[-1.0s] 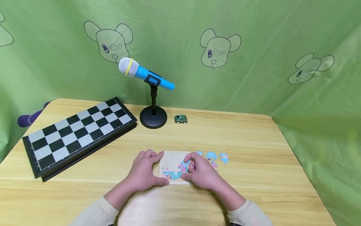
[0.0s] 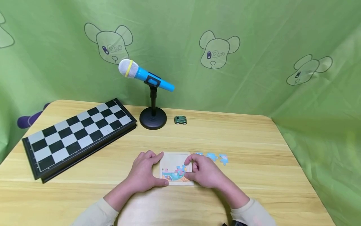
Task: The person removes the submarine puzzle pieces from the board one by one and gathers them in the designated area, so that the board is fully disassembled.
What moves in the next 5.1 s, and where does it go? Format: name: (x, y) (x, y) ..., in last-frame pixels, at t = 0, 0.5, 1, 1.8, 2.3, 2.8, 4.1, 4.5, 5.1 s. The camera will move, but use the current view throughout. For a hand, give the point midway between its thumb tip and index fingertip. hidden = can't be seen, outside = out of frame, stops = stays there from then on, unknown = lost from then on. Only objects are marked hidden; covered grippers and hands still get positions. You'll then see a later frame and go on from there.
blue and pink puzzle piece: (181, 169) (190, 168) (212, 165) (224, 169) stops
right hand: (194, 169) (202, 169) (223, 167) (236, 170) (229, 168) (200, 166) (178, 173) stops

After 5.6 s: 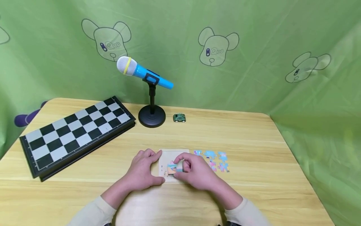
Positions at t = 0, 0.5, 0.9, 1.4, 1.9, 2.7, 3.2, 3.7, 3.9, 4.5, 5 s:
teal and orange corner puzzle piece: (173, 169) (191, 172) (201, 179) (200, 180) hidden hidden hidden hidden hidden hidden (200, 179)
teal edge puzzle piece: (175, 173) (175, 173) (175, 173) (175, 173) (175, 173) (175, 173) (176, 173) (175, 174) (175, 174) (190, 175) (210, 177)
right hand: (183, 168) (201, 172) (210, 179) (211, 179) (197, 173) (188, 172) (188, 172) (186, 172) (185, 176) (200, 177) (219, 179)

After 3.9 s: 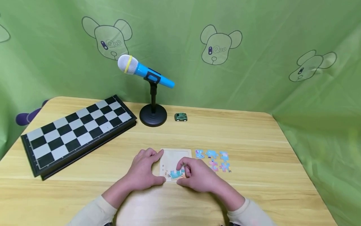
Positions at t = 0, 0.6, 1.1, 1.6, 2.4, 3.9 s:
teal edge puzzle piece: (176, 175) (192, 175) (212, 178) (215, 180) hidden hidden
right hand: (186, 176) (202, 177) (221, 179) (224, 181) (204, 172) (195, 170)

